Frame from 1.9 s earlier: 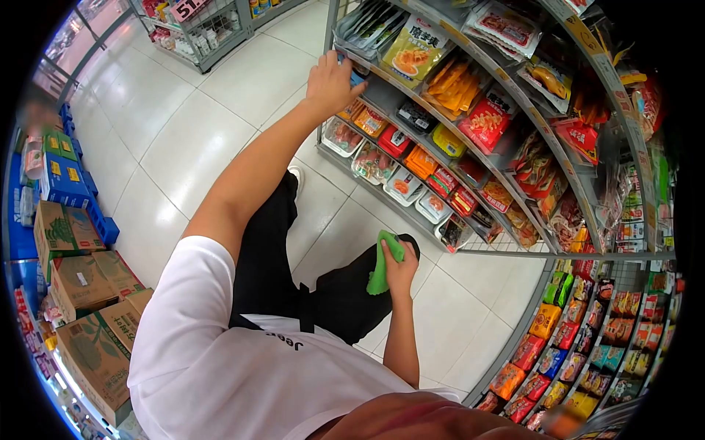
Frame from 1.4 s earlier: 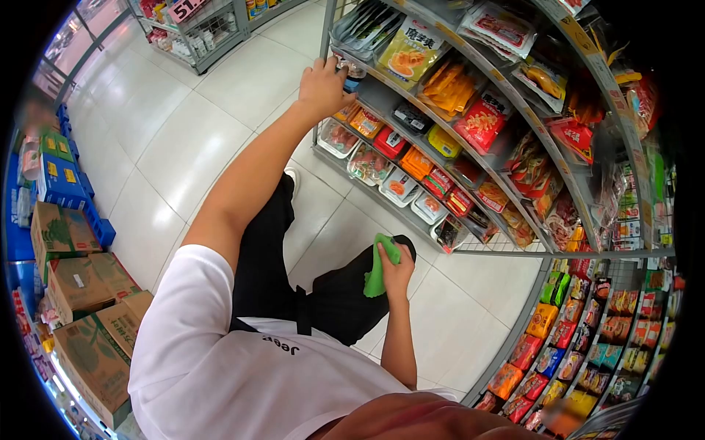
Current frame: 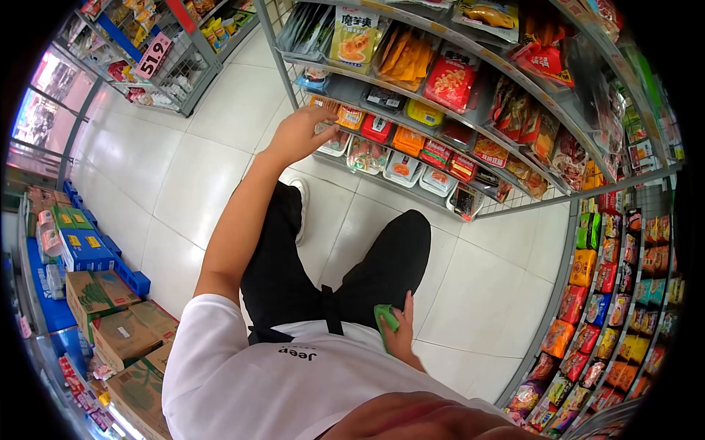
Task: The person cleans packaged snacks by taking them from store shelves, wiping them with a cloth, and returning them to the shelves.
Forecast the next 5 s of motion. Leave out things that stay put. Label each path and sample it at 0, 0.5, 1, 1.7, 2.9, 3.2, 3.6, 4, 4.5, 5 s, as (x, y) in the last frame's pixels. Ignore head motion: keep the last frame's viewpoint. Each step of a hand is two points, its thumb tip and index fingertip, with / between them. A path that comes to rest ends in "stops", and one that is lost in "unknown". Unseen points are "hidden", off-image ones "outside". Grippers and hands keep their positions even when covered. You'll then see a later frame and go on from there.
green cleaning cloth: (386, 318) (388, 328) (402, 301) (402, 305) (437, 260) (456, 193) (384, 184) (391, 176) (410, 154) (363, 193)
yellow and white snack pouch: (356, 37) (356, 37) (356, 37) (359, 38) (377, 138) (396, 153) (393, 147) (391, 161) (390, 172) (372, 145)
left hand: (335, 128)/(333, 120) (343, 133)/(341, 129) (340, 46)/(325, 24) (343, 36)/(334, 29) (356, 119)/(391, 120) (378, 140)/(405, 138) (372, 141)/(397, 137) (369, 146)/(392, 144) (370, 147)/(394, 147) (341, 135)/(373, 128)
right hand: (383, 317)/(390, 307) (386, 326)/(394, 318) (401, 291)/(407, 288) (400, 294)/(407, 290) (438, 248)/(440, 244) (453, 189)/(468, 170) (392, 186)/(395, 166) (392, 178)/(400, 158) (410, 154)/(418, 136) (369, 190)/(373, 174)

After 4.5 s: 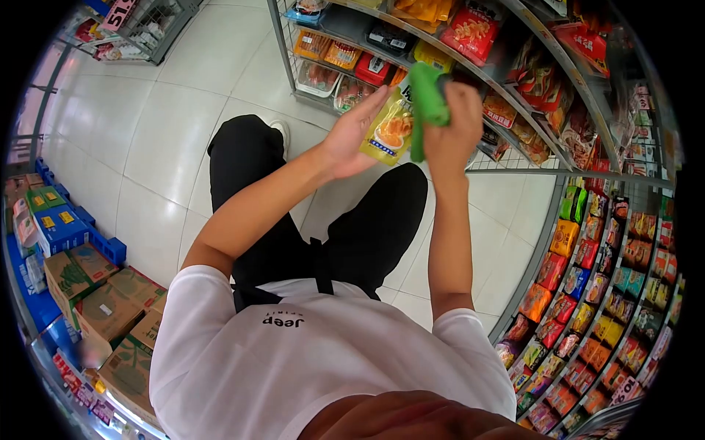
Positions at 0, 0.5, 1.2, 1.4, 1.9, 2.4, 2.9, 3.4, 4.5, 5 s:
green cleaning cloth: (426, 101) (368, 141) (372, 140) (421, 105) (433, 93) (371, 143) (413, 151) (465, 123) (429, 97) (417, 105)
yellow and white snack pouch: (399, 119) (378, 87) (388, 90) (393, 114) (396, 114) (384, 87) (402, 113) (406, 127) (391, 120) (385, 117)
left hand: (379, 87)/(407, 91) (344, 72)/(382, 67) (352, 74)/(388, 73) (367, 83)/(400, 84) (379, 88)/(409, 88) (356, 76)/(393, 72) (404, 112)/(403, 85) (408, 119)/(413, 89) (365, 83)/(401, 85) (356, 84)/(396, 82)
right hand: (426, 102)/(439, 82) (374, 137)/(381, 119) (380, 143)/(381, 120) (414, 109)/(424, 88) (428, 94)/(441, 73) (374, 144)/(377, 122) (427, 125)/(425, 112) (461, 113)/(478, 97) (426, 99)/(434, 81) (412, 112)/(417, 92)

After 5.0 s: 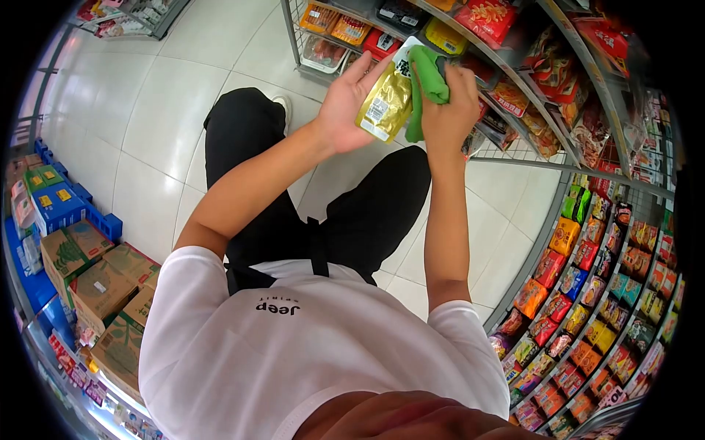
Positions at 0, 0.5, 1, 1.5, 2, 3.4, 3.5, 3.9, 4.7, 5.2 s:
green cleaning cloth: (426, 81) (378, 106) (397, 116) (402, 136) (409, 175) (398, 183) (397, 183) (396, 184) (401, 189) (404, 192)
yellow and white snack pouch: (392, 91) (399, 72) (396, 69) (401, 76) outside outside outside outside outside outside
left hand: (363, 55)/(405, 56) (363, 54)/(401, 53) (379, 61)/(406, 52) (397, 81)/(400, 62) outside outside outside outside outside outside
right hand: (421, 89)/(427, 68) (389, 107)/(394, 88) (388, 105)/(401, 89) (389, 122)/(406, 109) (403, 166)/(415, 156) (394, 175)/(404, 166) (393, 175)/(404, 165) (391, 177)/(402, 166) (398, 183)/(410, 173) (402, 186)/(414, 177)

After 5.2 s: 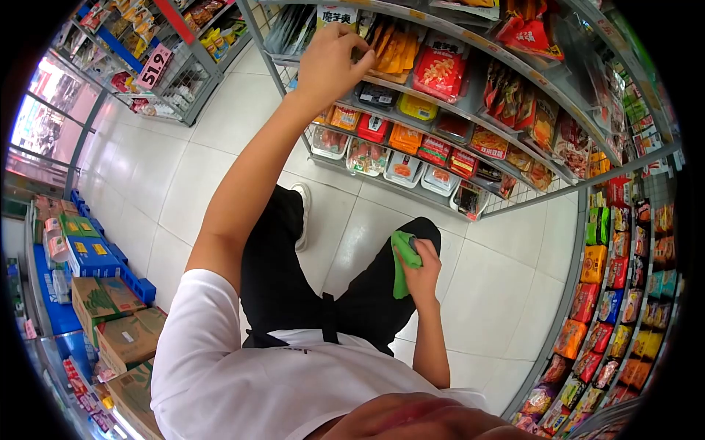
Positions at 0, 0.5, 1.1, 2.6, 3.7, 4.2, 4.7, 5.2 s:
green cleaning cloth: (403, 256) (403, 255) (426, 224) (402, 176) (384, 182) (357, 202) (412, 162) (377, 186)
orange and white snack pouch: hidden (362, 37) (365, 122) (376, 175) (371, 181) (384, 168) (375, 174) (378, 172)
left hand: (372, 54)/(362, 50) (365, 27)/(352, 15) (341, 132)/(354, 115) (346, 172)/(394, 145) (346, 148)/(394, 150) (355, 154)/(394, 162) (361, 154)/(391, 148) (355, 156)/(386, 155)
right hand: (401, 250)/(410, 241) (399, 249)/(410, 239) (421, 216)/(435, 206) (402, 175)/(412, 156) (381, 191)/(385, 168) (367, 203)/(370, 182) (408, 167)/(417, 148) (392, 184)/(394, 163)

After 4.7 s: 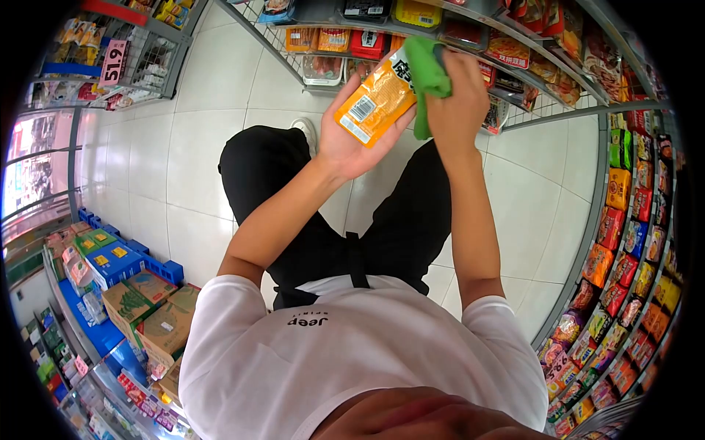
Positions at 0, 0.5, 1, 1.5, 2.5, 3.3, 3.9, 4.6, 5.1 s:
green cleaning cloth: (425, 75) (386, 109) (398, 123) (441, 140) (396, 105) (399, 130) (413, 151) (406, 178) (408, 190)
orange and white snack pouch: (381, 95) (383, 92) (388, 82) (414, 93) (389, 108) (374, 90) (399, 65) (388, 64) outside
left hand: (358, 73)/(395, 61) (351, 78)/(390, 70) (372, 73)/(392, 50) (402, 103)/(389, 46) (358, 80)/(401, 80) (360, 68)/(394, 67) (386, 88)/(367, 47) (371, 122)/(370, 72) outside
right hand: (421, 82)/(428, 58) (404, 104)/(402, 78) (391, 116)/(400, 96) (448, 110)/(439, 100) (408, 106)/(411, 83) (397, 128)/(406, 109) (405, 138)/(413, 113) (394, 174)/(395, 148) (402, 189)/(404, 166)

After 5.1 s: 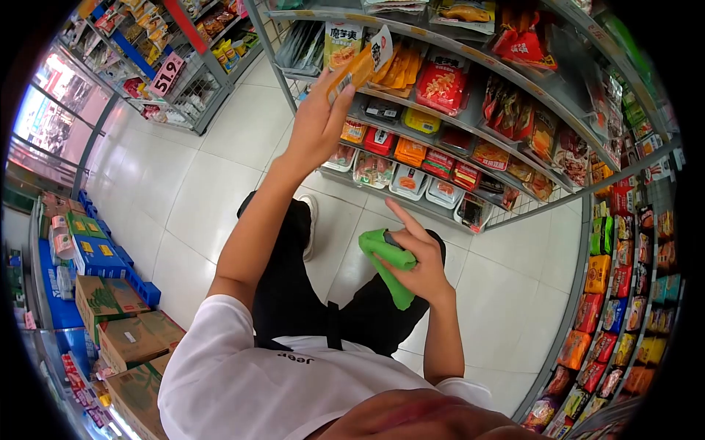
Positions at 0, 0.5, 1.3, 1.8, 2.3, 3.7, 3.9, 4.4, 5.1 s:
green cleaning cloth: (387, 258) (391, 264) (392, 260) (395, 263) (397, 266) (439, 254) (466, 235) (433, 220) (415, 190)
orange and white snack pouch: (360, 66) (389, 50) hidden hidden hidden hidden hidden hidden hidden
red and white snack pouch: (442, 82) (442, 82) (442, 82) (442, 82) (451, 88) (432, 125) (430, 173) (400, 208) (390, 202)
left hand: (351, 92)/(348, 69) (390, 56)/(387, 36) (396, 62)/(400, 45) (444, 86)/(448, 77) (453, 90)/(446, 70) (413, 153)/(432, 142) (409, 203)/(426, 199) (379, 162)/(415, 163) (376, 166)/(406, 160)
right hand: (382, 258)/(386, 240) (387, 263)/(391, 245) (388, 259)/(393, 242) (392, 262)/(397, 244) (396, 266)/(399, 249) (444, 235)/(439, 226) (490, 207)/(472, 188) (440, 196)/(437, 191) (410, 191)/(422, 173)

